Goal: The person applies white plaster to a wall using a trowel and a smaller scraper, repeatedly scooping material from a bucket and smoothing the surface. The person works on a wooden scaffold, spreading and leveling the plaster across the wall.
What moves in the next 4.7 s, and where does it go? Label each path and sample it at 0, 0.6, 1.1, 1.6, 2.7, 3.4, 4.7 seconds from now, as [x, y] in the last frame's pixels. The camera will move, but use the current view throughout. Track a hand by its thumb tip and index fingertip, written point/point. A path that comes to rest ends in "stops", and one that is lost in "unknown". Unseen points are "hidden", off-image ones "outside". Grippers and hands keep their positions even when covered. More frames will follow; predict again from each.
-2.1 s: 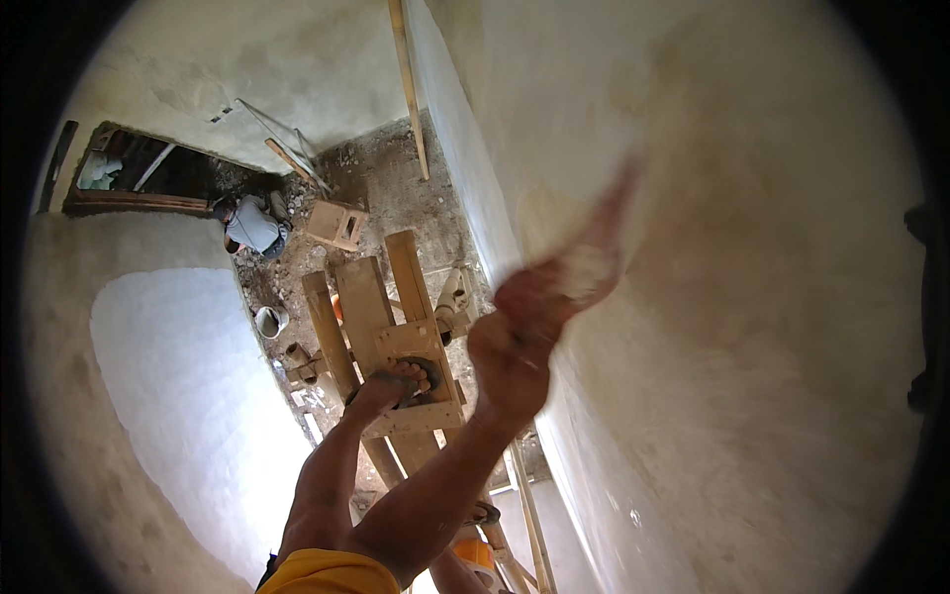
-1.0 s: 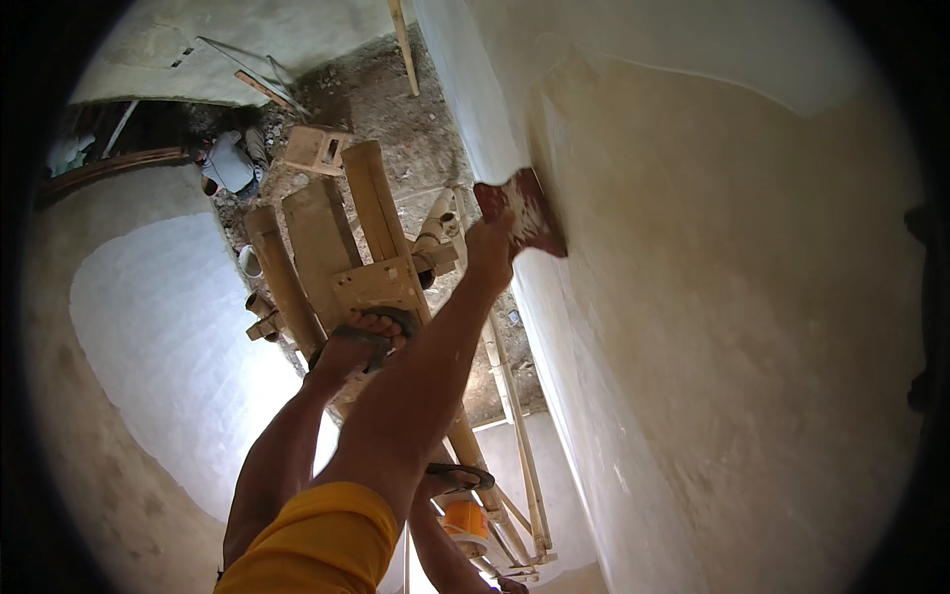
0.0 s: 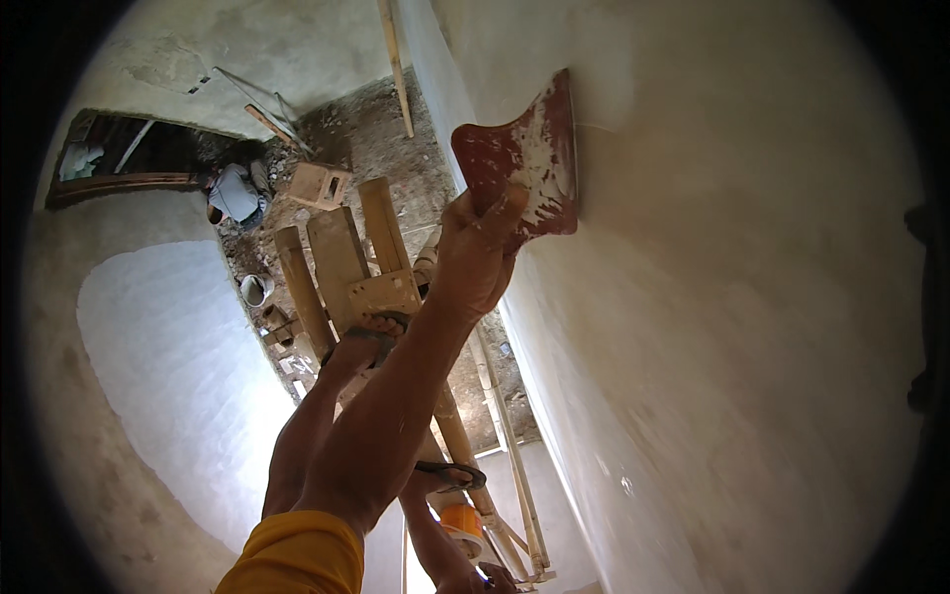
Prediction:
red plastic trowel: [522, 160] [539, 59] [535, 187] [550, 60] [543, 163] [580, 61] outside
left hand: [520, 194]/[522, 169] [537, 98]/[532, 82] [508, 183]/[514, 178] [532, 53]/[536, 47] [546, 181]/[531, 157] [586, 97]/[593, 101] outside
right hand: [479, 573]/[486, 568] [470, 573]/[479, 568] [463, 575]/[474, 568] [460, 582]/[473, 572] outside/[494, 592] outside/[494, 588] outside/[500, 591]

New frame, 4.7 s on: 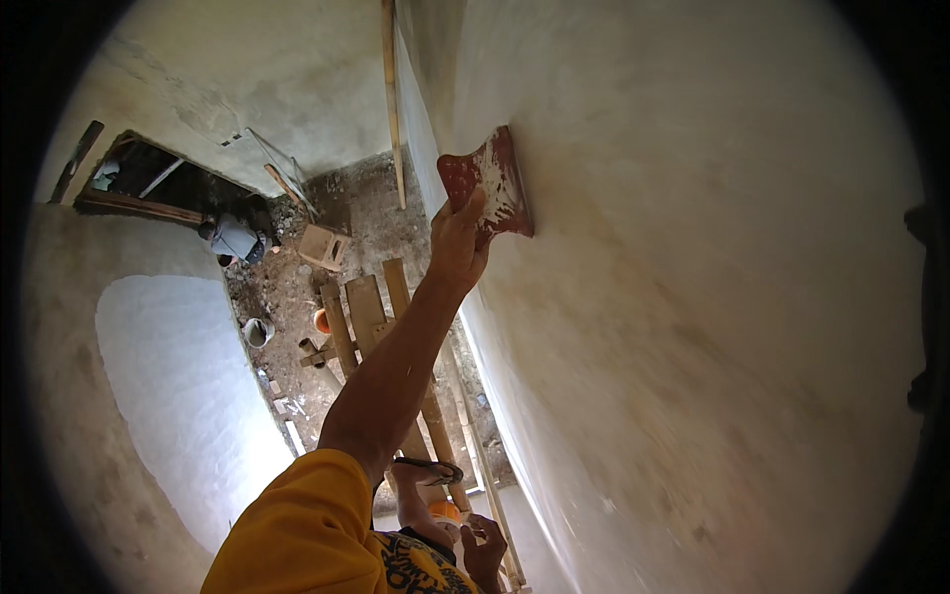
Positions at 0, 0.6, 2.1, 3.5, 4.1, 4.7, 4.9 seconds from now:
red plastic trowel: [490, 184] [495, 226] [489, 151] [451, 105] [669, 436] [504, 433] [555, 541]
small wooden-handled scraper: [454, 521] [475, 529] [470, 499] [483, 453] hidden hidden hidden
left hand: [477, 191]/[482, 181] [483, 250]/[485, 254] [484, 159]/[486, 151] [421, 114]/[435, 112] [608, 367]/[700, 374] [495, 432]/[493, 415] [561, 541]/[550, 536]
right hand: [464, 529]/[473, 518] [466, 526]/[477, 515] [459, 501]/[472, 489] [469, 455]/[484, 444] [453, 426]/[467, 420] [437, 572]/[430, 562] outside

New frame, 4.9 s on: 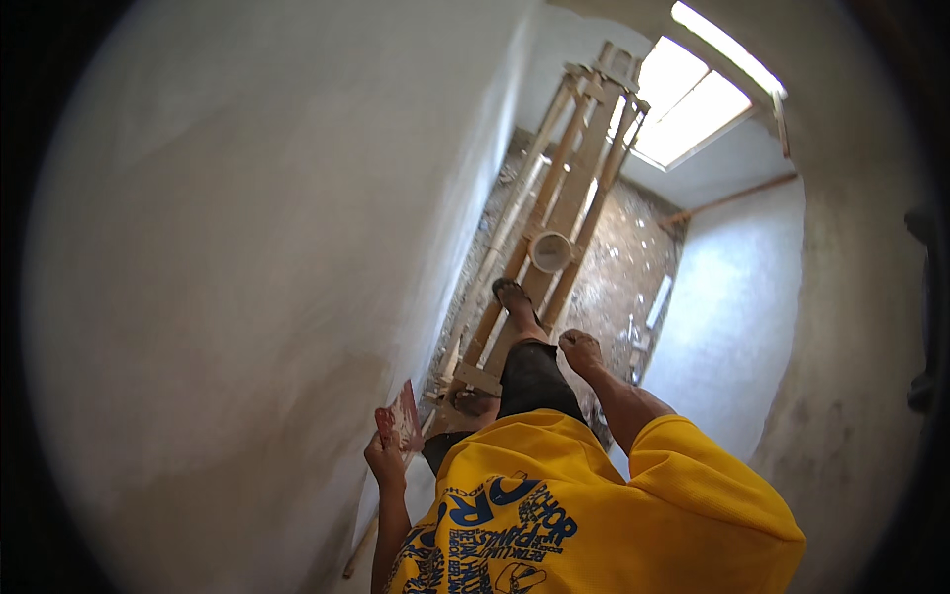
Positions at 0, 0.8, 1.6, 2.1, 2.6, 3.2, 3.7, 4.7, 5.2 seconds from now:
red plastic trowel: [399, 422] [420, 360] [499, 246] [511, 247] [517, 256] [503, 274] [504, 280] [491, 312] [487, 317]
small wooden-handled scraper: hidden [553, 269] [537, 271] [532, 273] [536, 292] [529, 304] [529, 316] [504, 348] [489, 351]
orange plaster bucket with white rim: [551, 251] [551, 251] [551, 251] [551, 251] [523, 291] [518, 304] [514, 311] [504, 336] [503, 335]
left hand: [393, 431]/[397, 433] [405, 365]/[399, 340] [485, 256]/[492, 253] [506, 256]/[507, 254] [516, 267]/[511, 267] [503, 290]/[501, 284] [499, 298]/[499, 295] [488, 332]/[488, 328] [486, 337]/[485, 332]
right hand: [562, 339]/[564, 338] [550, 270]/[551, 273] [547, 260]/[542, 262] [542, 265]/[537, 263] [529, 305]/[535, 303] [525, 322]/[530, 317] [526, 330]/[530, 321] [495, 363]/[499, 362] [478, 363]/[486, 361]

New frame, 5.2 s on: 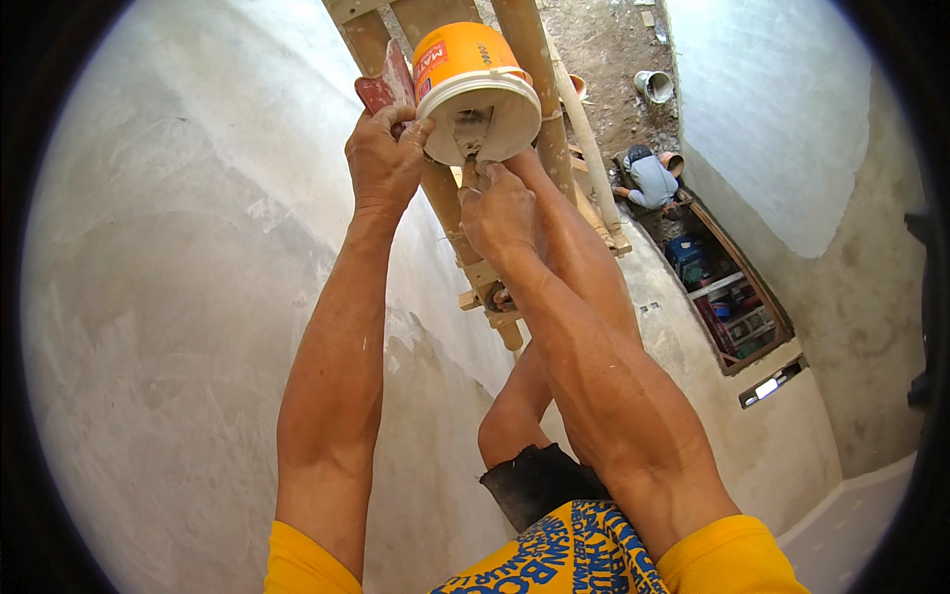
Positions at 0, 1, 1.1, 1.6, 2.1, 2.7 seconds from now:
red plastic trowel: [386, 85] [381, 91] [380, 97] [408, 113] stops
small wooden-handled scraper: [471, 144] [431, 127] [445, 117] [531, 120] [493, 117] [470, 120]
orange plaster bucket with white rim: [473, 95] [476, 90] [471, 78] [494, 92] [489, 96] [486, 100]
left hand: [429, 123]/[417, 118] [417, 122]/[414, 121] [426, 126]/[422, 126] [449, 146]/[443, 144] [443, 150]/[440, 145] [440, 150]/[435, 144]
right hand: [469, 192]/[483, 169] [429, 169]/[428, 163] [453, 163]/[456, 151] [548, 170]/[548, 157] [499, 153]/[501, 146] [475, 151]/[484, 133]

